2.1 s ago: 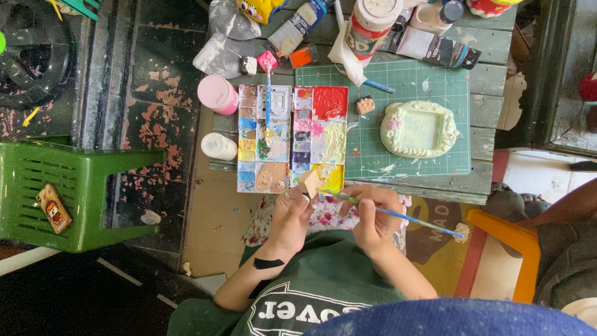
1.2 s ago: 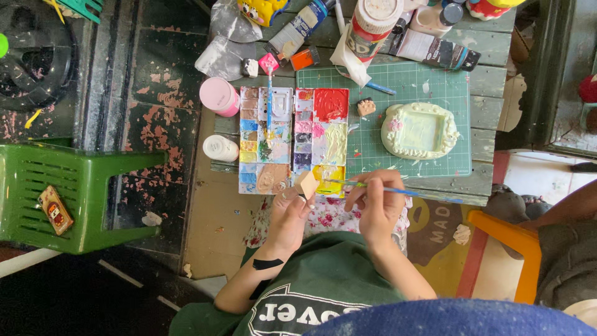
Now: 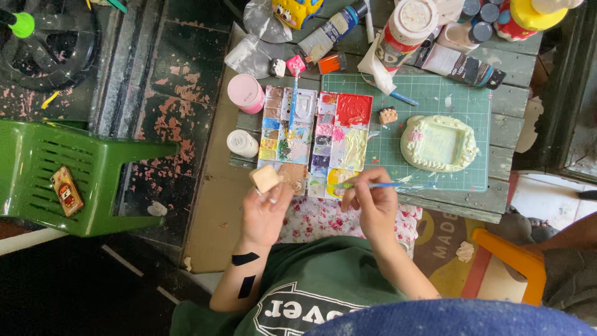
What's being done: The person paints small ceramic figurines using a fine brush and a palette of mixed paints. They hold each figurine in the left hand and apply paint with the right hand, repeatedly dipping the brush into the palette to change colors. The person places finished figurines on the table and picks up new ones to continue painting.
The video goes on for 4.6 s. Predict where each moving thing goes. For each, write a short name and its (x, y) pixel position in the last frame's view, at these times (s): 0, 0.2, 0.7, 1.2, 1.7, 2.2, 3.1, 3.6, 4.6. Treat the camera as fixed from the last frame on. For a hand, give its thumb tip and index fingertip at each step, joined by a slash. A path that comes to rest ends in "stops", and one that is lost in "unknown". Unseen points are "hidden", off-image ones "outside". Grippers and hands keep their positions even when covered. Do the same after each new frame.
blue-handled fine paintbrush: (382, 185) (379, 206) (397, 210) (377, 255) (381, 247) (410, 180) (407, 183) (405, 226) (420, 181)
smooth beige block figurine: (265, 178) (301, 189) (309, 191) (310, 192) (310, 191) (288, 185) (306, 186) (319, 192) (309, 184)
left hand: (255, 185)/(275, 184) (288, 193)/(303, 185) (299, 204)/(318, 195) (307, 205)/(317, 195) (305, 206)/(314, 196) (283, 201)/(293, 183) (301, 197)/(316, 187) (313, 206)/(325, 202) (303, 199)/(312, 189)
right hand: (360, 181)/(360, 182) (364, 202)/(365, 200) (371, 206)/(372, 202) (346, 235)/(348, 236) (356, 230)/(356, 229) (386, 168)/(389, 164) (397, 178)/(394, 179) (378, 212)/(378, 208) (400, 170)/(399, 169)

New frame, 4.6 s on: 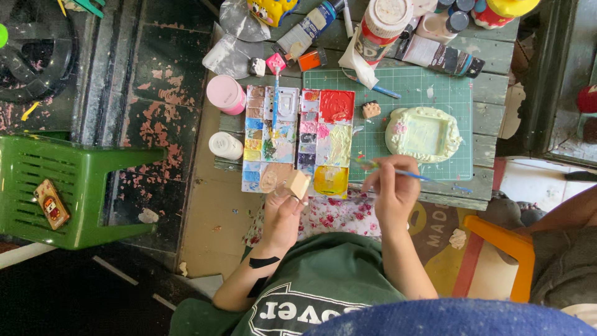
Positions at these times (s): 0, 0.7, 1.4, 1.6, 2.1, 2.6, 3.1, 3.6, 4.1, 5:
blue-handled fine paintbrush: (408, 174) (376, 169) (376, 230) (379, 238) (378, 234) (382, 213) (384, 195) (387, 195) (384, 217) (406, 194)
smooth beige block figurine: (298, 184) (277, 179) (302, 187) (302, 186) (304, 187) (305, 188) (306, 189) (309, 188) (309, 188) (319, 188)
left hand: (292, 199)/(301, 188) (276, 191)/(287, 172) (300, 201)/(311, 188) (301, 200)/(311, 191) (301, 202)/(311, 189) (302, 202)/(313, 190) (304, 202)/(316, 192) (305, 203)/(319, 188) (309, 202)/(318, 189) (319, 203)/(313, 183)
right hand: (387, 164)/(387, 163) (359, 159)/(362, 155) (351, 208)/(353, 207) (352, 223)/(352, 225) (349, 223)/(350, 222) (362, 201)/(365, 200) (364, 189)/(362, 187) (365, 191)/(364, 188) (356, 203)/(358, 198) (390, 187)/(389, 186)

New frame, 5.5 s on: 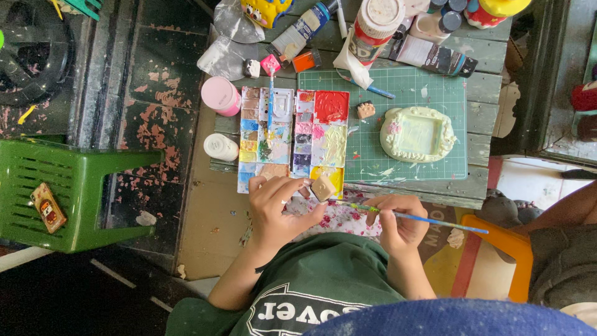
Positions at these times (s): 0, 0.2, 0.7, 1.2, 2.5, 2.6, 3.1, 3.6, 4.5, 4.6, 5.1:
blue-handled fine paintbrush: (407, 217) (410, 206) (410, 194) (410, 207) (405, 213) (411, 212) (405, 205) (418, 208) (421, 178) (407, 184) (420, 169)
right hand: (385, 208)/(388, 207) (385, 203)/(383, 202) (391, 192)/(387, 193) (377, 201)/(377, 203) (378, 208)/(378, 204) (383, 205)/(378, 202) (386, 200)/(383, 196) (393, 200)/(386, 198) (387, 172)/(384, 178) (366, 180)/(368, 184) (389, 166)/(388, 173)

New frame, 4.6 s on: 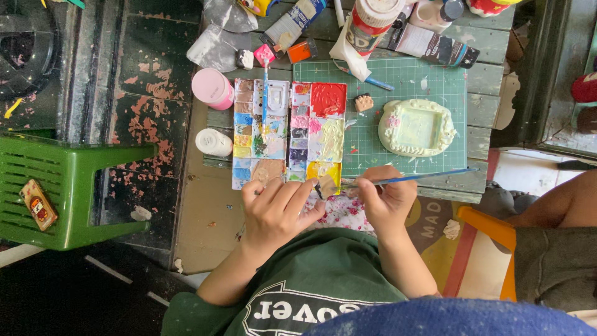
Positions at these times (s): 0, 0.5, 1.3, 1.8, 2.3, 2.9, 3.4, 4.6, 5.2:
blue-handled fine paintbrush: (405, 178) (419, 162) (400, 185) (436, 171) (409, 191) (421, 179) (428, 176) (498, 197) (484, 196)
smooth beige block figurine: (326, 187) (324, 187) (322, 188) (324, 188) (331, 194) (337, 187) (343, 181) (387, 79) (397, 78)
left hand: (317, 197)/(309, 183) (317, 196)/(307, 181) (320, 199)/(304, 186) (314, 193)/(311, 183) (303, 199)/(319, 188) (309, 197)/(323, 188) (312, 194)/(329, 184) (358, 97)/(362, 93) (378, 96)/(372, 82)
right hand: (363, 174)/(366, 178) (387, 160)/(385, 167) (367, 180)/(367, 184) (417, 164)/(411, 167) (386, 187)/(375, 188) (392, 178)/(383, 180) (399, 173)/(388, 176) (487, 181)/(477, 178) (472, 181)/(463, 178)

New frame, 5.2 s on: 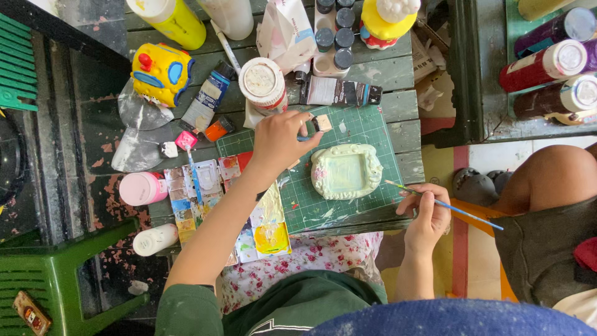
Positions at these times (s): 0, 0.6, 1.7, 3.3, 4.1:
blue-handled fine paintbrush: (444, 205) (445, 206) (445, 199) hidden (338, 210)
bumpy beige and black figurine: (293, 163) (293, 163) (292, 161) (209, 223) (262, 253)
left hand: (317, 135)/(309, 123) (286, 162)/(280, 142) (281, 165)/(294, 152) (234, 220)/(208, 214) (272, 251)/(260, 234)
right hand: (430, 193)/(420, 191) (433, 192)/(423, 191) (435, 186)/(426, 186) outside (323, 219)/(320, 220)

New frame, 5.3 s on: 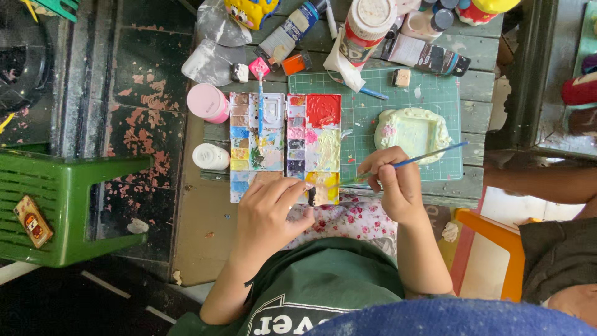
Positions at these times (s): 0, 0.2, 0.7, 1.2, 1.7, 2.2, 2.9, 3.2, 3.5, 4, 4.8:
blue-handled fine paintbrush: (397, 165) (362, 159) (336, 166) (343, 173) (333, 175) (333, 173) (299, 138) (294, 136) (291, 138) (296, 133) (328, 207)
bumpy beige and black figurine: (318, 195) (293, 193) (276, 203) (278, 205) (275, 207) (279, 213) (239, 202) (242, 203) (243, 204) (242, 203) (265, 202)
left hand: (309, 206)/(304, 184) (285, 205)/(277, 186) (269, 215)/(260, 195) (272, 217)/(261, 198) (269, 220)/(261, 202) (271, 225)/(263, 204) (236, 216)/(223, 198) (238, 217)/(226, 199) (240, 217)/(227, 200) (239, 217)/(228, 199) (261, 213)/(249, 195)
right hand: (384, 165)/(376, 170) (348, 163)/(342, 168) (327, 169)/(322, 174) (328, 176)/(325, 180) (317, 181)/(314, 187) (316, 176)/(311, 179) (286, 147)/(289, 149) (281, 146)/(285, 147) (278, 148)/(281, 145) (280, 144)/(287, 142) (299, 202)/(305, 198)

